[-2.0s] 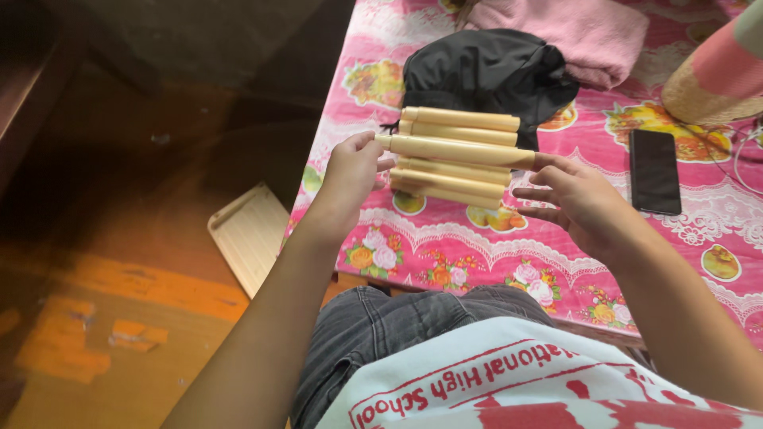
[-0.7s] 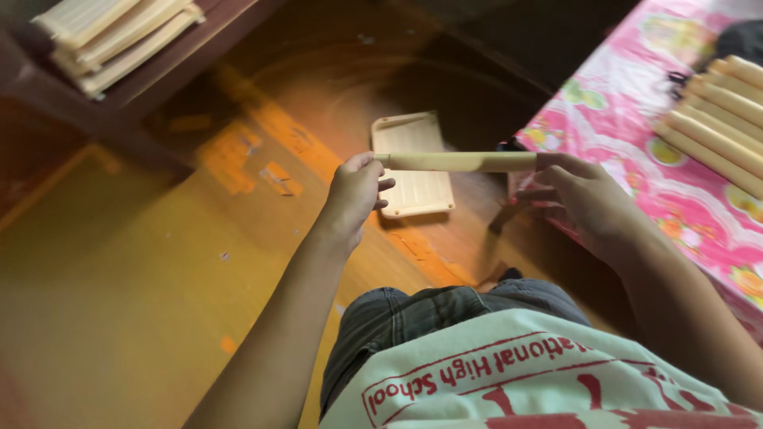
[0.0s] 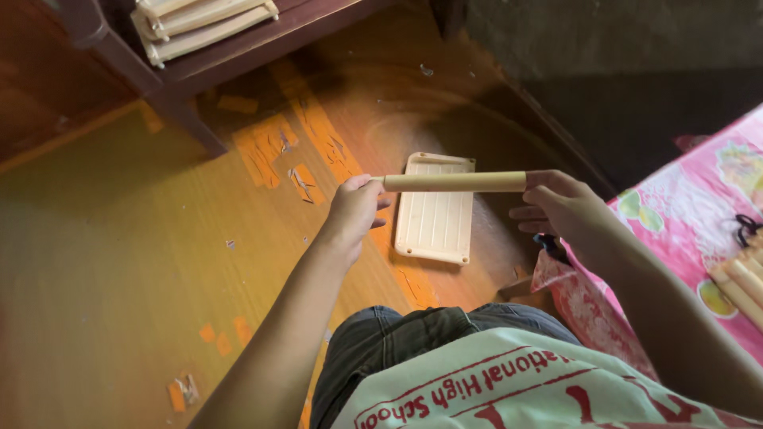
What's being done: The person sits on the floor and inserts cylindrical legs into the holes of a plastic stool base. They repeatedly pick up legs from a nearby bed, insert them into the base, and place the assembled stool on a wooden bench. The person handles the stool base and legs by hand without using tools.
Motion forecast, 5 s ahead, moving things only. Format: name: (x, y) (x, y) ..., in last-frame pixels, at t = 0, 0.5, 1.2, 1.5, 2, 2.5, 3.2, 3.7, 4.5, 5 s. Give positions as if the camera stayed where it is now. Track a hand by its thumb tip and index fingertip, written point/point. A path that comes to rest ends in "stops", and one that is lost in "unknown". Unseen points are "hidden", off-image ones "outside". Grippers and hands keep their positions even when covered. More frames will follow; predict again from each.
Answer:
cream plastic tube leg: (451, 182) (428, 170) (438, 190) (452, 207) (467, 215) (457, 213) (451, 219) (447, 224) (442, 233) (443, 238)
left hand: (376, 186)/(376, 178) (361, 171)/(366, 167) (385, 165)/(394, 172) (402, 203)/(404, 211) (454, 232)/(460, 215) (455, 219)/(465, 216) (447, 224)/(451, 222) (444, 230)/(450, 226) (436, 235)/(442, 231) (438, 233)/(442, 232)
right hand: (532, 189)/(520, 183) (499, 181)/(493, 176) (479, 212)/(486, 216) (471, 209)/(477, 211) (474, 210)/(482, 211) (459, 209)/(466, 210) (452, 218)/(458, 216) (449, 221)/(454, 220) (446, 227)/(462, 233) (445, 236)/(462, 241)

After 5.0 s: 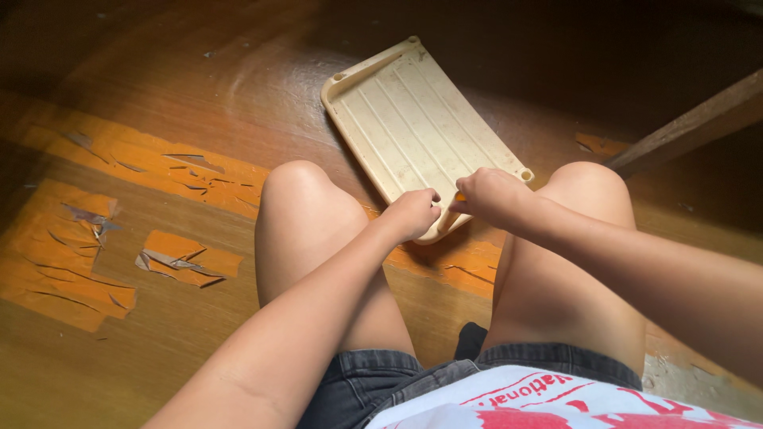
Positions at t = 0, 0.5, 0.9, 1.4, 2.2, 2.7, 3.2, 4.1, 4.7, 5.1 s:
cream plastic tube leg: (452, 212) (459, 213) (455, 213) (454, 209) (454, 211) (450, 212) (453, 214) (455, 209) (467, 223) (467, 223)
left hand: (438, 208)/(437, 198) (438, 208)/(436, 199) (441, 206)/(440, 199) (441, 207)/(441, 201) (442, 210)/(442, 204) (440, 208)/(440, 201) (436, 212)/(442, 200) (451, 217)/(460, 216) (425, 178)/(424, 171) (434, 116)/(447, 108)
right hand: (452, 208)/(477, 197) (471, 209)/(471, 182) (458, 209)/(472, 193) (448, 197)/(479, 196) (449, 204)/(469, 196) (438, 198)/(465, 197) (448, 206)/(467, 197) (442, 200)/(469, 203) (460, 179)/(467, 166) (503, 118)/(483, 112)

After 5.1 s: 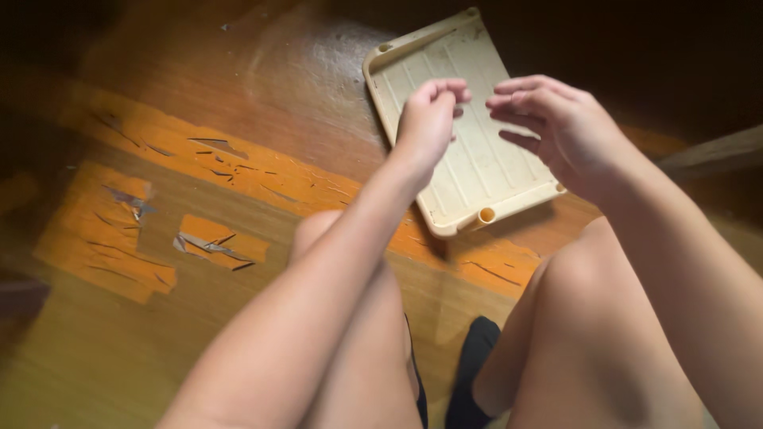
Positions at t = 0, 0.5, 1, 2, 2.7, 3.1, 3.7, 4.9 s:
left hand: (450, 94)/(464, 86) (531, 101)/(552, 90) outside unknown
right hand: (522, 99)/(501, 92) (666, 125)/(618, 104) unknown

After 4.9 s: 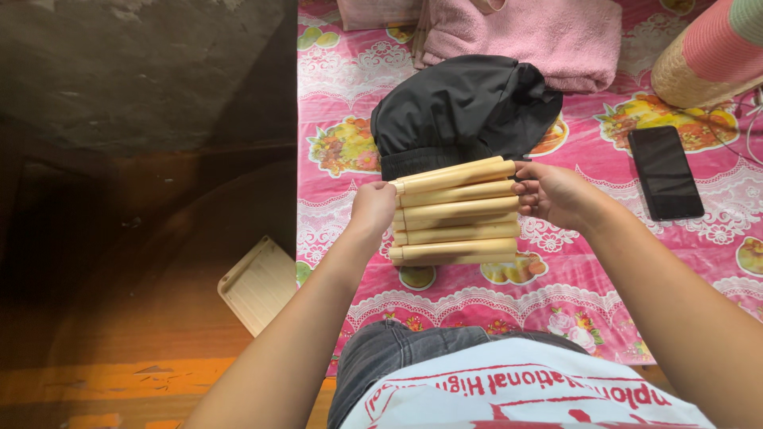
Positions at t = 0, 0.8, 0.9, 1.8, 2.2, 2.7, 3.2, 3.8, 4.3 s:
cream plastic tube leg: (454, 179) (450, 208) (443, 218) (301, 325) (255, 357) outside outside outside outside
left hand: (390, 189)/(395, 187) (372, 217)/(386, 219) (362, 225)/(377, 229) (194, 360)/(217, 338) (124, 408)/(162, 376) outside outside outside outside
right hand: (518, 173)/(509, 171) (538, 222)/(524, 206) (538, 231)/(521, 223) (375, 350)/(378, 329) (337, 388)/(337, 360) outside outside outside outside

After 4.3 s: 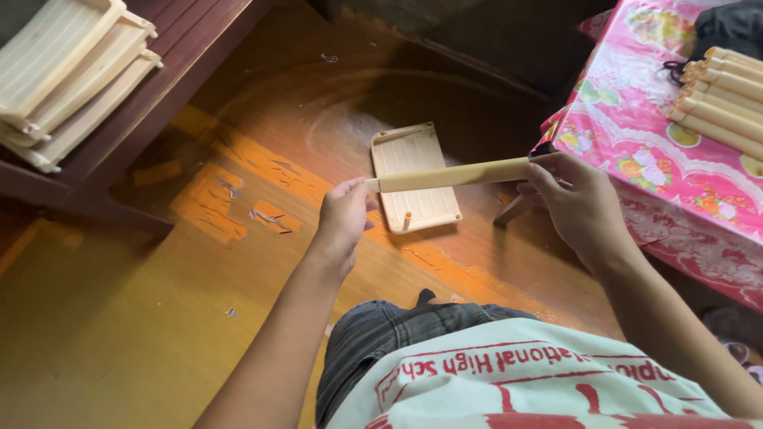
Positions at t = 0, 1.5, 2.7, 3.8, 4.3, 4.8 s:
cream ribbed plastic tray base: (415, 173) (415, 173) (427, 146) (409, 149) stops
cream plastic tube leg: (449, 176) (478, 164) (457, 162) (449, 186) stops
left hand: (364, 185)/(373, 181) (473, 183)/(479, 172) (415, 174)/(416, 174) (422, 184)/(427, 184) (441, 188)/(451, 177) (439, 194)/(449, 177)
right hand: (533, 167)/(526, 167) (477, 169)/(479, 157) (461, 159)/(468, 150) (452, 182)/(459, 171) (451, 183)/(454, 170) (453, 182)/(463, 177)

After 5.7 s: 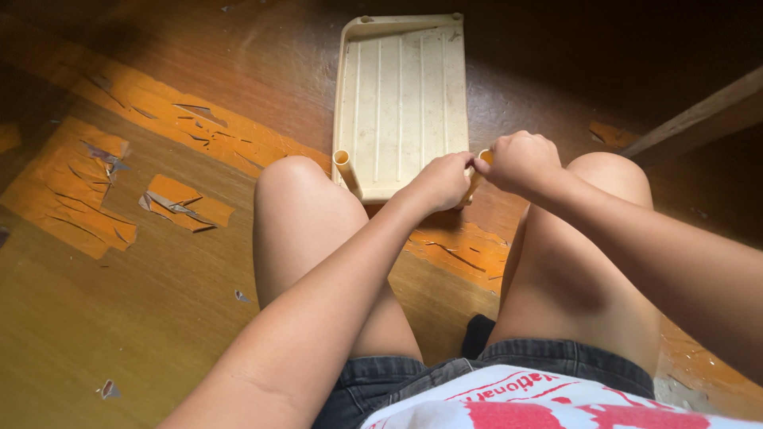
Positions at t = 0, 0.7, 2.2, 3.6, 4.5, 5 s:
cream ribbed plastic tray base: (402, 108) (400, 104) (418, 109) (382, 151) (400, 151) (403, 156)
cream plastic tube leg: (348, 174) (348, 174) (336, 171) (479, 217) (521, 198) (523, 204)
cream plastic tube leg: (477, 175) (476, 169) (485, 176) (554, 134) stops
left hand: (460, 177)/(474, 168) (462, 176)/(477, 161) (361, 159)/(362, 155) (469, 226)/(460, 198) (463, 223)/(460, 202) (465, 217)/(465, 199)
right hand: (473, 163)/(504, 169) (477, 157)/(491, 156) (488, 152)/(502, 156) (470, 220)/(475, 208) (533, 187)/(552, 183) (529, 192)/(551, 178)

